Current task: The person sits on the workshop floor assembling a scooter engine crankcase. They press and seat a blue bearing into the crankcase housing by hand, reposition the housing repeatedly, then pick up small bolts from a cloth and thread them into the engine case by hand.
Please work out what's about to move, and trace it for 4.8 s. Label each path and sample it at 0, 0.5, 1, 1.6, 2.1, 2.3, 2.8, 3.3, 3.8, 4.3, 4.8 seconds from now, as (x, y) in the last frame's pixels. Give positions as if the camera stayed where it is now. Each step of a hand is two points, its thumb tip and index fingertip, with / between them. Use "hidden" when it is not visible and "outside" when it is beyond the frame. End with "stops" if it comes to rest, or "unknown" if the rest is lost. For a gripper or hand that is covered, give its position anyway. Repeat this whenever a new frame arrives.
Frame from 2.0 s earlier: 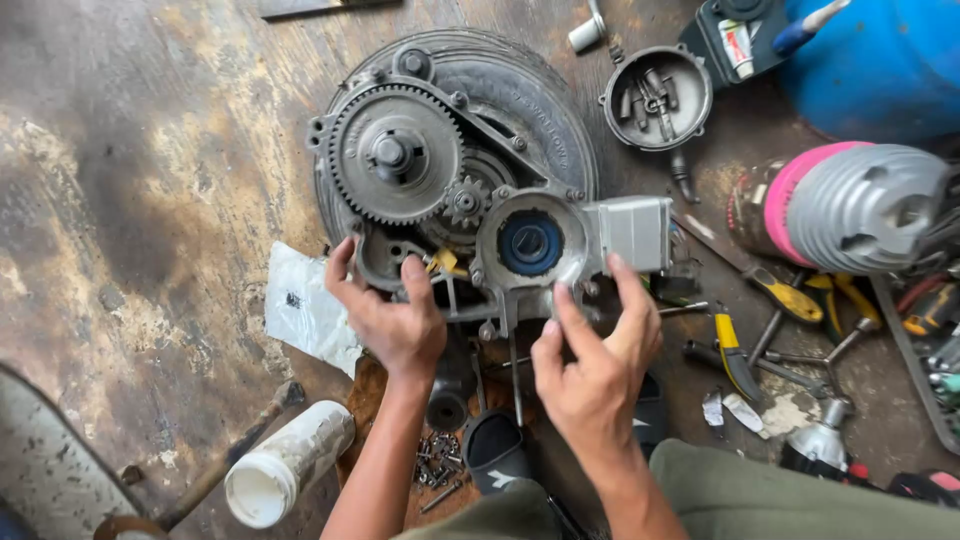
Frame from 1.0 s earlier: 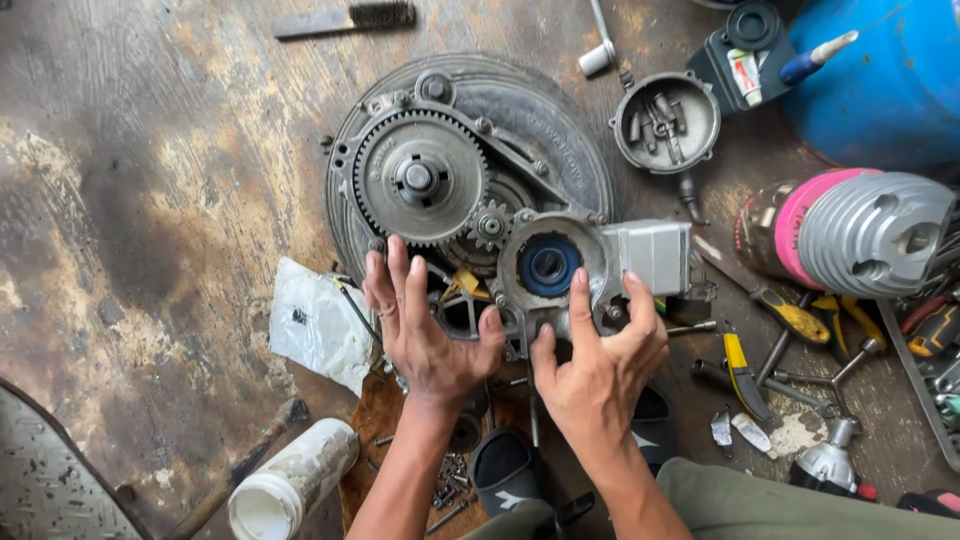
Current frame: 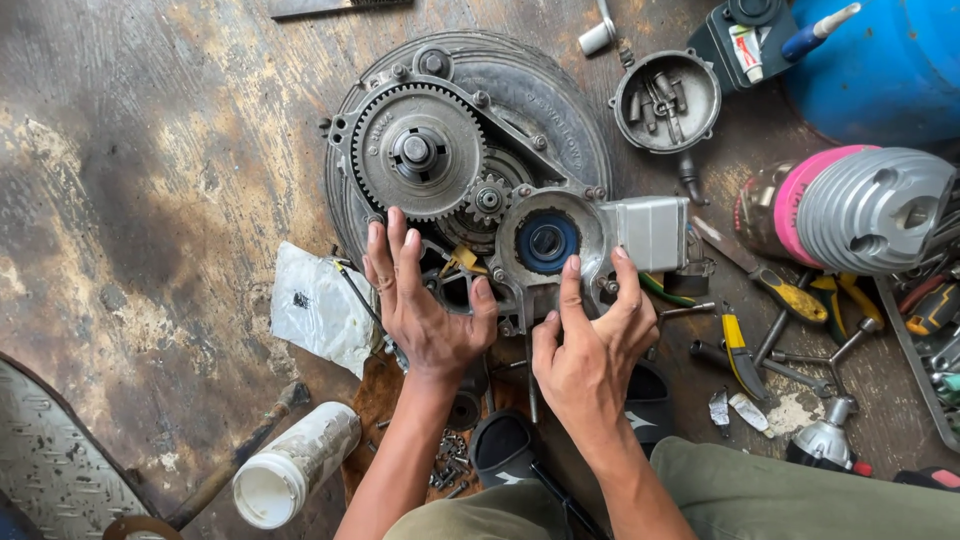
grey engine crankcase with gears: (494, 208) (498, 203) (500, 205) (489, 212) (483, 232) (480, 237) (486, 237) (486, 237) (489, 228) stops
left hand: (483, 274)/(412, 226) (485, 272)/(414, 223) (486, 273)/(417, 226) (478, 272)/(413, 229) (474, 284)/(409, 247) stops
right hand: (555, 310)/(564, 256) (553, 313)/(548, 265) (551, 311)/(540, 262) (560, 297)/(539, 270) (564, 313)/(534, 283) (561, 317)/(535, 288) (568, 318)/(533, 288) (577, 314)/(530, 281) (570, 306)/(528, 273) (576, 315)/(541, 282) (559, 312)/(528, 272)

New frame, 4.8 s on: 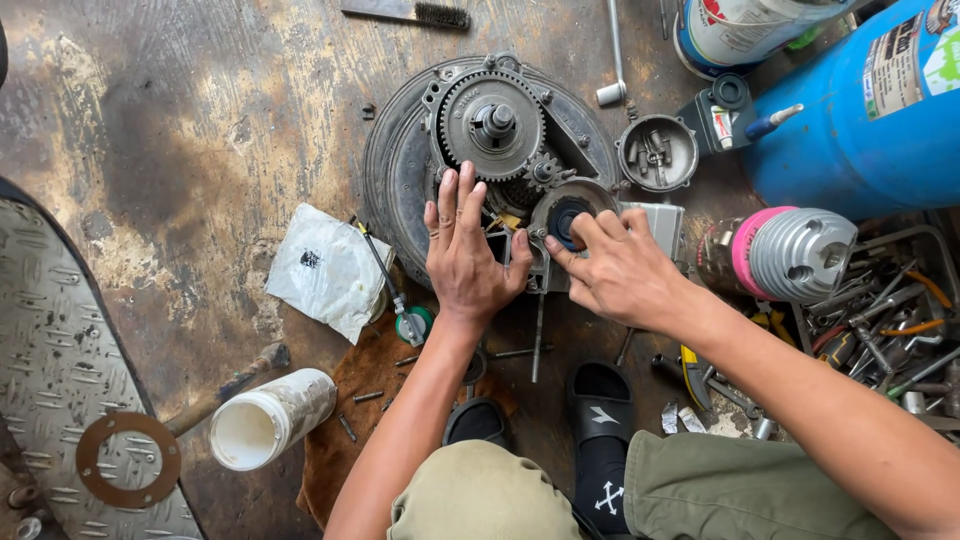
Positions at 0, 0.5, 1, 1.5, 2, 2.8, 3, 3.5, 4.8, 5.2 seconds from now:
right hand: (574, 277)/(549, 242) (576, 272)/(547, 238) (574, 249)/(547, 215) (575, 238)/(563, 206) (571, 237)/(563, 207) (571, 238)/(562, 206) (568, 240)/(560, 210) (575, 232)/(569, 197) (584, 237)/(582, 194) (576, 239)/(571, 201)

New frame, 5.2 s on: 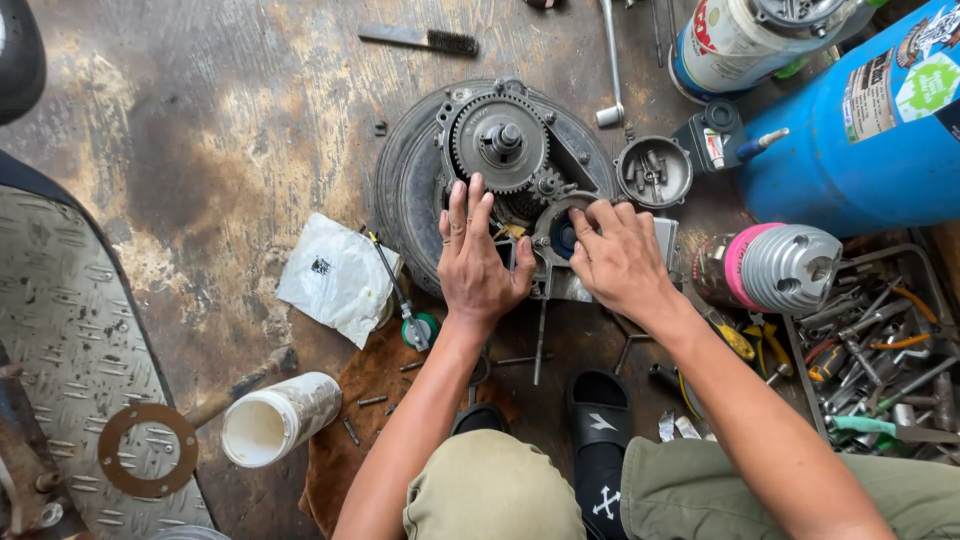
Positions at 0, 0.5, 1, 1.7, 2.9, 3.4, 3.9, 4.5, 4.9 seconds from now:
right hand: (576, 245)/(571, 209) (573, 246)/(568, 210) (592, 252)/(591, 212) (587, 255)/(582, 223) (587, 254)/(582, 219) (585, 247)/(580, 216) (586, 250)/(581, 214) (581, 253)/(578, 221) (585, 246)/(577, 211)

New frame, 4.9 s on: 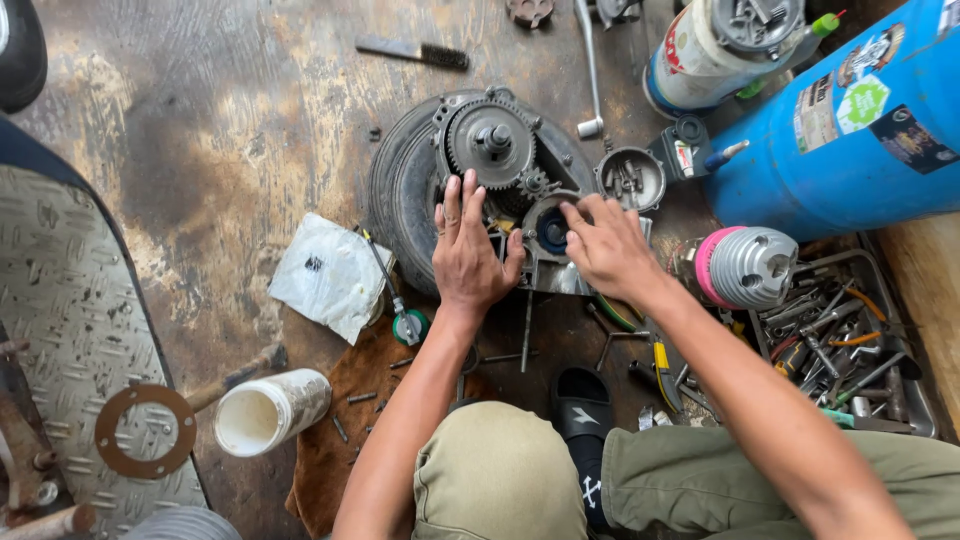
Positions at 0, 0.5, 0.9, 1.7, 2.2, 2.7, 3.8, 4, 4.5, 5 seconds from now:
right hand: (571, 235)/(563, 203) (562, 239)/(555, 211) (559, 236)/(554, 208) (566, 234)/(565, 206) (562, 241)/(562, 207) (560, 240)/(554, 206) (551, 257)/(536, 227) (554, 266)/(542, 237) (553, 259)/(541, 227) (553, 277)/(544, 241)

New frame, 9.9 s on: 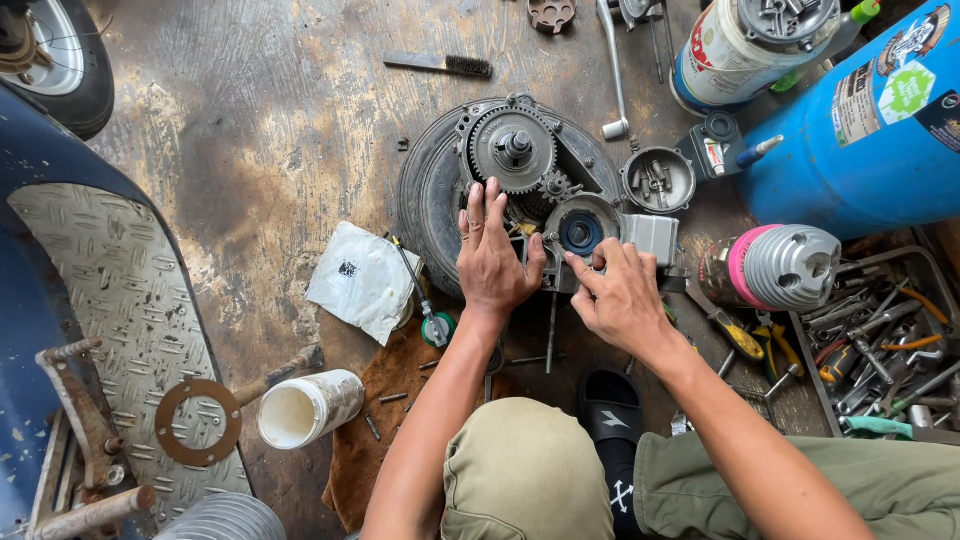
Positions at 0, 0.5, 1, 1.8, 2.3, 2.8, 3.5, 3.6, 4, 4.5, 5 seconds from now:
right hand: (583, 285)/(570, 258) (581, 282)/(567, 256) (580, 284)/(570, 262) (582, 288)/(582, 275) (585, 308)/(596, 308) (600, 289)/(601, 268) (577, 290)/(593, 255) (579, 289)/(593, 255) (577, 288)/(591, 256) (576, 285)/(595, 254) (573, 289)/(590, 262)

